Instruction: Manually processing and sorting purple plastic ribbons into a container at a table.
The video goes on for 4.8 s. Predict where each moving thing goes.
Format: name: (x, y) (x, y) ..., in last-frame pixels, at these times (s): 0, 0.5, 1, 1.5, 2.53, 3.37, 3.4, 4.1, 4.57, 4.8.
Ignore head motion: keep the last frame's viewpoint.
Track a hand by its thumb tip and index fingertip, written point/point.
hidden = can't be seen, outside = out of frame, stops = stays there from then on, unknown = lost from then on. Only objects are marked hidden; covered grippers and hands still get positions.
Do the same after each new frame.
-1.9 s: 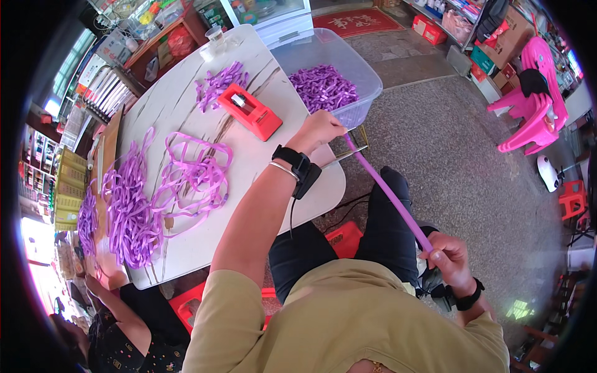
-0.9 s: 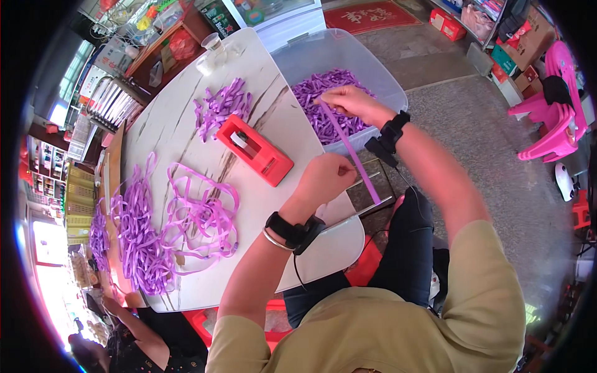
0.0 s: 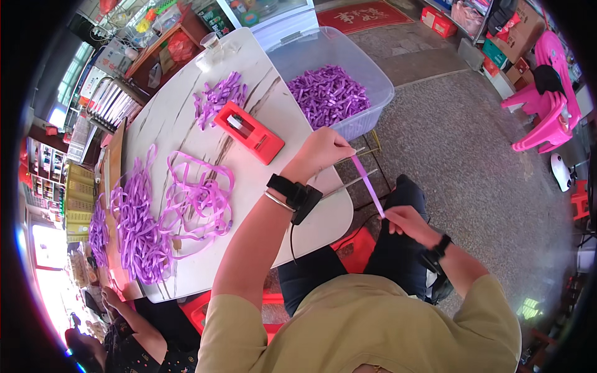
purple ribbon: (366, 181) (364, 176) (353, 154) (359, 166) stops
left hand: (350, 153)/(346, 152) (349, 156)/(345, 153) (335, 143)/(331, 142) (352, 151)/(346, 150) (345, 180)/(367, 184) (354, 190)/(361, 191) (354, 191)/(361, 192) (360, 195)/(355, 202) (358, 199)/(362, 188) (357, 196)/(363, 183)
right hand: (387, 214)/(381, 220) (393, 199)/(383, 199) (344, 122)/(337, 128) (365, 181)/(360, 183) (370, 173)/(367, 181) (249, 134)/(259, 135) (249, 134)/(258, 135) (281, 148)/(292, 151) (323, 134)/(329, 137) (365, 156)/(374, 158)

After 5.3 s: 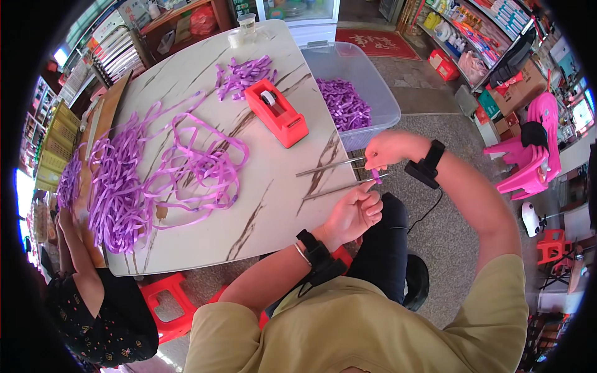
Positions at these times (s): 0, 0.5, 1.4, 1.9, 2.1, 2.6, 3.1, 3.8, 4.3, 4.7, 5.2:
right hand: (368, 168)/(380, 170) (375, 171)/(387, 165) (365, 172)/(350, 173) (376, 164)/(376, 170) (381, 162)/(373, 171) (382, 156)/(368, 170) (379, 156)/(377, 160) (382, 160)/(383, 162) (378, 165)/(374, 170) (360, 174)/(355, 176) (372, 162)/(367, 172)

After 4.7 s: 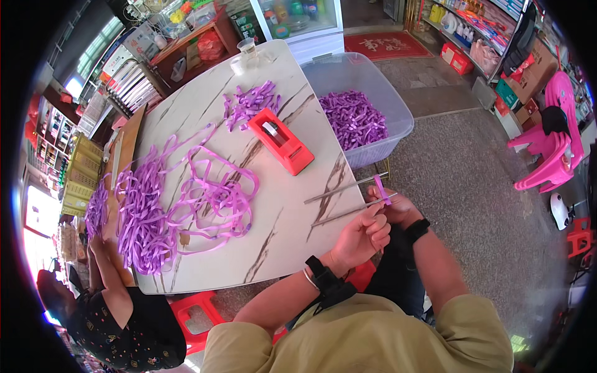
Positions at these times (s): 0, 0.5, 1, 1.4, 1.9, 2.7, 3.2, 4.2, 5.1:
purple ribbon: (382, 189) (384, 189) (383, 189) (383, 190) (382, 189) (382, 190) (385, 190) (373, 228) hidden
left hand: (375, 220)/(386, 205) (377, 217)/(387, 203) (377, 218)/(386, 203) (375, 219)/(390, 201) (374, 219)/(390, 200) (371, 218)/(391, 204) (368, 212)/(388, 207) (355, 234)/(365, 217) (224, 119)/(195, 91)
right hand: (374, 191)/(369, 194) (385, 177)/(381, 188) (381, 182)/(391, 186) (383, 181)/(381, 186) (388, 181)/(387, 186) (387, 176)/(371, 182) (385, 177)/(378, 182) (378, 245)/(367, 213) (330, 230)/(327, 227)

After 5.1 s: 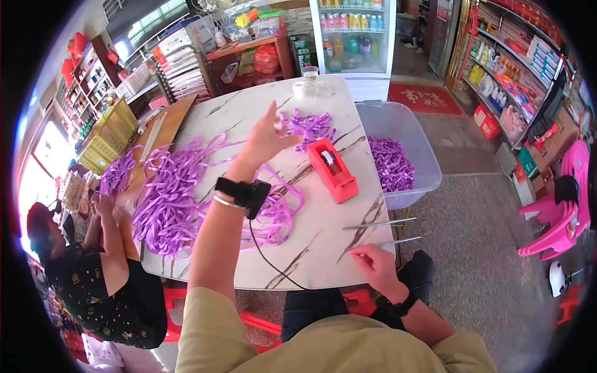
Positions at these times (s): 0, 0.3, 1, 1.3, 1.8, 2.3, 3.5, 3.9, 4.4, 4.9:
purple ribbon: hidden hidden hidden hidden hidden (265, 206) (366, 230) (398, 237) (417, 270) (416, 264)
left hand: (296, 136)/(275, 101) (321, 207)/(223, 18) (238, 116)/(254, 116) (276, 213)/(274, 206) (274, 222)/(275, 215) (261, 206)/(263, 200) (332, 189)/(341, 189) (323, 207)/(330, 206) (415, 265)/(422, 259) (410, 256)/(402, 265)
right hand: (359, 257)/(356, 253) (353, 258)/(352, 253) (357, 259)/(356, 256) (354, 258)/(354, 255) (355, 258)/(354, 255) (356, 258)/(355, 255) (378, 261)/(371, 260) (427, 266)/(408, 259) (428, 275)/(416, 248) (437, 261)/(422, 265)

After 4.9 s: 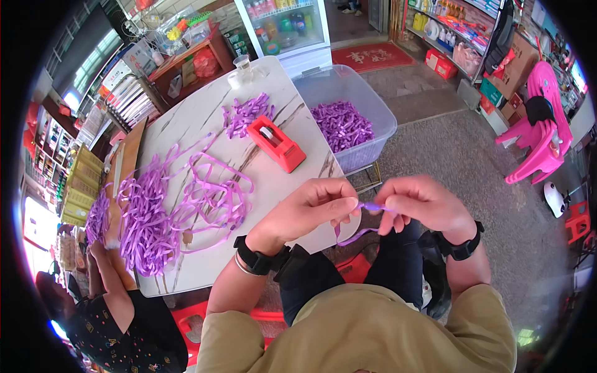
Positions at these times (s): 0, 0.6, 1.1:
purple ribbon: (368, 209) (371, 182) (389, 201)
left hand: (356, 201)/(354, 214) (264, 173)/(270, 198) (302, 176)/(314, 184)
right hand: (390, 199)/(377, 209) (471, 163)/(467, 187) (455, 184)/(448, 191)

